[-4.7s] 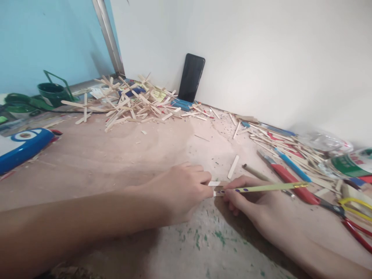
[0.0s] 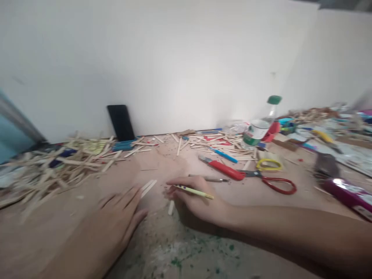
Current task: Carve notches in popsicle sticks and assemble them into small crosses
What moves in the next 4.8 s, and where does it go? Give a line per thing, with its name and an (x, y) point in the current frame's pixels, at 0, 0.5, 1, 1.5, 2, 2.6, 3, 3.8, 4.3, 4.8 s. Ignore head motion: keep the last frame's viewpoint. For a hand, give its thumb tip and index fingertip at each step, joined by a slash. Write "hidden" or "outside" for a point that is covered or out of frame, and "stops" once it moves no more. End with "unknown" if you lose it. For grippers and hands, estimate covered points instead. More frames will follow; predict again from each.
yellow craft knife: (189, 190) (191, 175) (194, 182) (191, 184) (185, 187) (184, 189) stops
wooden popsicle stick: (171, 206) (171, 198) (163, 215) (165, 209) (165, 210) stops
left hand: (139, 210)/(142, 194) (170, 251)/(174, 221) (162, 234)/(158, 235) (149, 223)/(160, 223) (145, 227)/(157, 226) (147, 226)/(156, 228) (145, 227)/(151, 231) stops
right hand: (172, 190)/(164, 186) (167, 186)/(175, 199) (170, 187)/(169, 190) (165, 192)/(167, 197) (163, 201)/(166, 206) (162, 205)/(165, 211) (159, 205)/(166, 213) (160, 205)/(164, 213) (160, 205)/(164, 212) (164, 206)/(164, 213)

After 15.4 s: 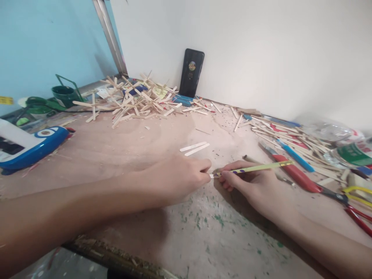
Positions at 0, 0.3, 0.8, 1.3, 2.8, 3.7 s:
yellow craft knife: (253, 169) (254, 169) (255, 169) (252, 170) (259, 176) (249, 168)
wooden popsicle stick: (212, 176) (212, 176) (213, 176) (212, 176) (217, 180) (223, 186)
left hand: (191, 180)/(198, 186) (190, 180)/(197, 185) (190, 180)/(198, 185) (190, 180)/(197, 186) (199, 183)/(203, 190) (209, 190)/(207, 196)
right hand: (222, 170)/(222, 177) (223, 172)/(221, 178) (223, 172)/(222, 178) (222, 172)/(221, 178) (235, 164)/(225, 163) (233, 163)/(221, 164)

